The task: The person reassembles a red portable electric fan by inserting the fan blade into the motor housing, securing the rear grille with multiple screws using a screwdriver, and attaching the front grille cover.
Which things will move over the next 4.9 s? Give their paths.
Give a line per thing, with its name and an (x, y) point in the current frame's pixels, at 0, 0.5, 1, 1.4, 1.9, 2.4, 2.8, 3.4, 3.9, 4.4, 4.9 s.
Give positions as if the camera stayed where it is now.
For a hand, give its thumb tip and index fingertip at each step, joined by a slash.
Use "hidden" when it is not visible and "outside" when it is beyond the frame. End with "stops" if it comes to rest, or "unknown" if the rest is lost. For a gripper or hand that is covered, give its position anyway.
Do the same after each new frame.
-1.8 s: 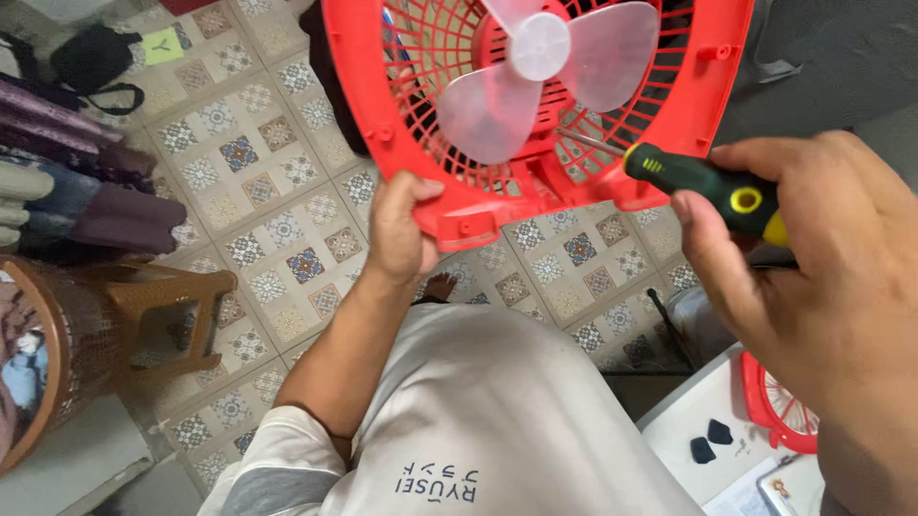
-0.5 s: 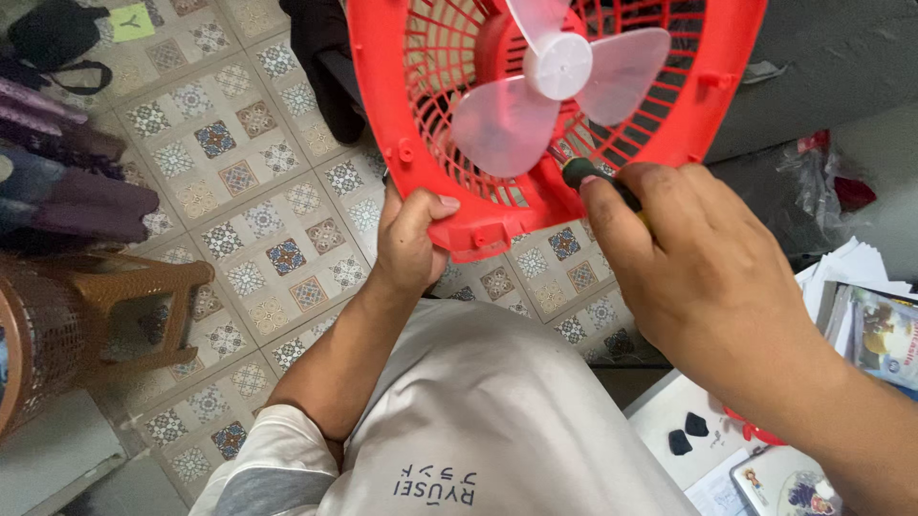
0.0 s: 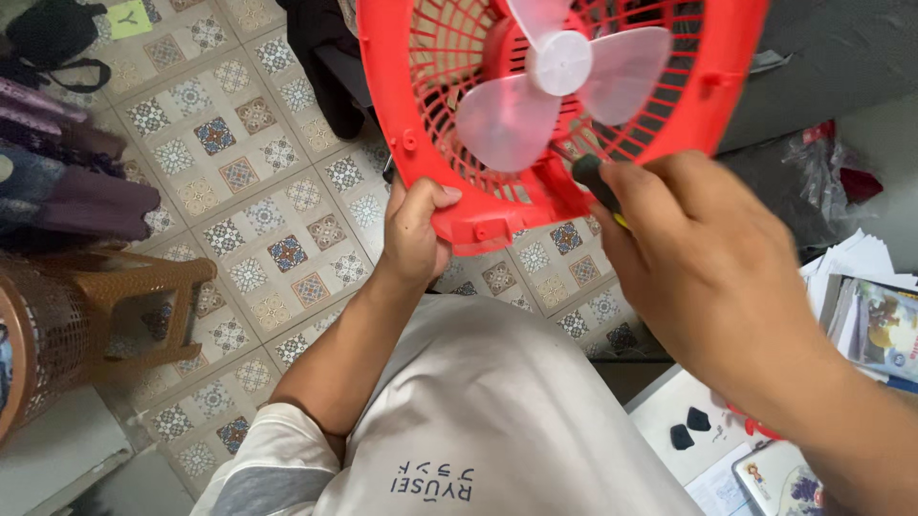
red fan rear housing with blade: (555, 69) (579, 71) (582, 75) (568, 71) (559, 69) (549, 71) (607, 100) (610, 136) (610, 157) (611, 158) (614, 177)
green and yellow screwdriver: (595, 179) (652, 193) (599, 180) (563, 171) (563, 166) (586, 167) (653, 271) outside (712, 434) (737, 459) (714, 452)
left hand: (446, 195)/(446, 132) (452, 184)/(459, 145) (461, 193)/(462, 129) (463, 191)/(448, 108) (455, 189)/(447, 114) (446, 197)/(443, 122) (481, 213)/(472, 147) (491, 199)/(505, 172) (526, 201)/(550, 161) (516, 203)/(524, 178) (513, 196)/(514, 190)
right hand: (600, 216)/(609, 172) (661, 233)/(681, 196) (633, 246)/(609, 202) (577, 210)/(592, 165) (575, 207)/(593, 175) (570, 185)/(602, 182) (605, 294)/(662, 279) (836, 327)/(823, 327) (716, 417)/(697, 416) (722, 433)/(711, 441) (700, 427)/(687, 454)

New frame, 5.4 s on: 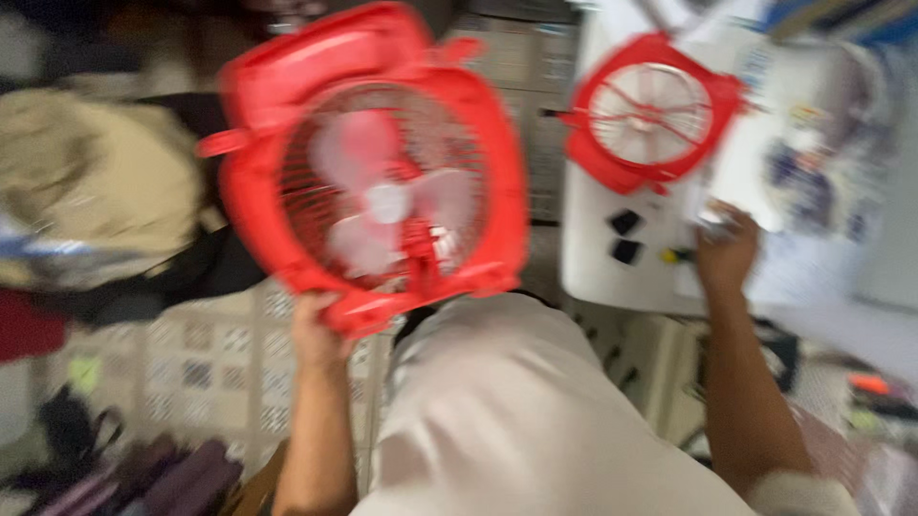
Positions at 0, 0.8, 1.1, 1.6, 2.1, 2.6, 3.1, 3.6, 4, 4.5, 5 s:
red fan rear housing with blade: (377, 179) (320, 216) (321, 217) (371, 200) (385, 209) (443, 220) (457, 226) (454, 232) (442, 231) (379, 184) (374, 182)
red car-face front grille cover: (648, 115) (639, 104) (709, 17) (762, 49) (519, 173) (468, 199) (471, 212) (486, 211) (473, 209) (403, 169) (403, 161)
left hand: (330, 296)/(331, 266) (302, 326)/(288, 278) (301, 320)/(290, 274) (325, 293)/(324, 288) (361, 286)/(368, 246) (362, 303)/(361, 239) (367, 311)/(367, 246) (329, 252)/(377, 229) (350, 222)/(411, 192) (346, 211)/(399, 179) (307, 200)/(366, 164)
right hand: (693, 218)/(737, 200) (671, 162)/(663, 134) (741, 89)/(762, 66) outside/(909, 23) (633, 149)/(601, 103) (549, 148)/(526, 125) (537, 175)/(556, 130) (550, 172)/(561, 134) (546, 160)/(568, 121) (412, 350)/(286, 230) (403, 338)/(286, 244)

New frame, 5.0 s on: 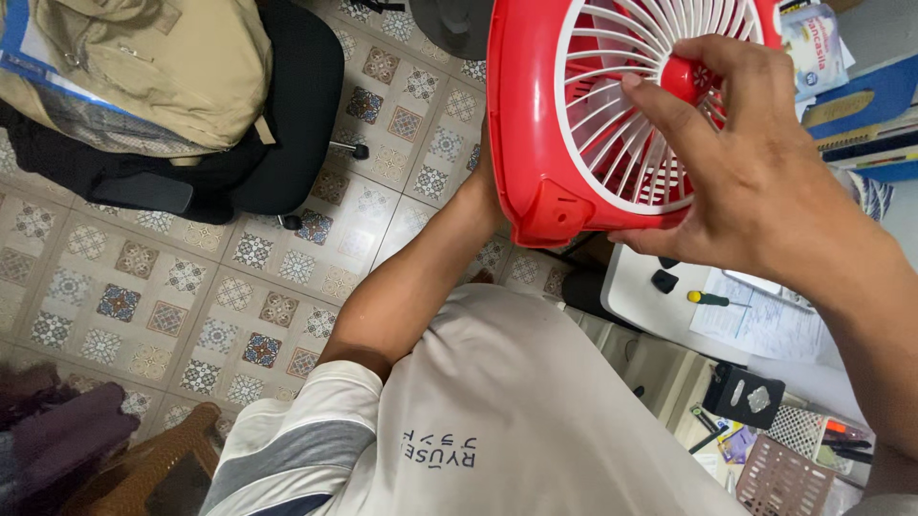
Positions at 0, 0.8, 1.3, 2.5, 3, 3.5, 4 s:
red fan rear housing with blade: (624, 93) (622, 94) (627, 91) (551, 43) (533, 16) (545, 150) (578, 176)
red car-face front grille cover: (660, 83) (660, 88) (667, 85) (569, 30) outside (552, 143) (582, 184)
left hand: (556, 86)/(611, 77) (522, 69)/(575, 51) (508, 54)/(587, 50) (489, 43)/(538, 32) (451, 46)/(495, 29) (503, 130)/(544, 127) (434, 136)/(476, 130)
right hand: (626, 229)/(630, 93) (636, 242)/(640, 112) (634, 246)/(643, 115) (795, 102)/(730, 126) (694, 136)/(634, 149) (700, 119)/(650, 125) (706, 181)/(661, 169)

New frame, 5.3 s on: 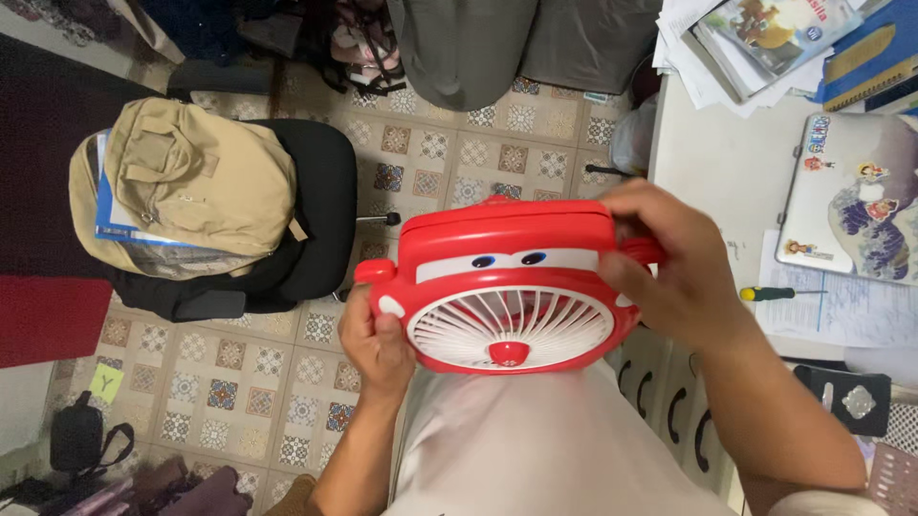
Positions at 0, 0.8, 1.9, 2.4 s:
red fan rear housing with blade: (505, 251) (498, 273) (456, 235) (458, 238)
red car-face front grille cover: (509, 308) (505, 336) (458, 241) (452, 239)
left hand: (385, 325)/(391, 287) (450, 282)/(453, 255) (332, 178)/(332, 149) (352, 173)/(360, 179)
right hand: (598, 270)/(591, 219) (582, 262)/(581, 239) (606, 193)/(573, 196) (572, 239)/(557, 235)

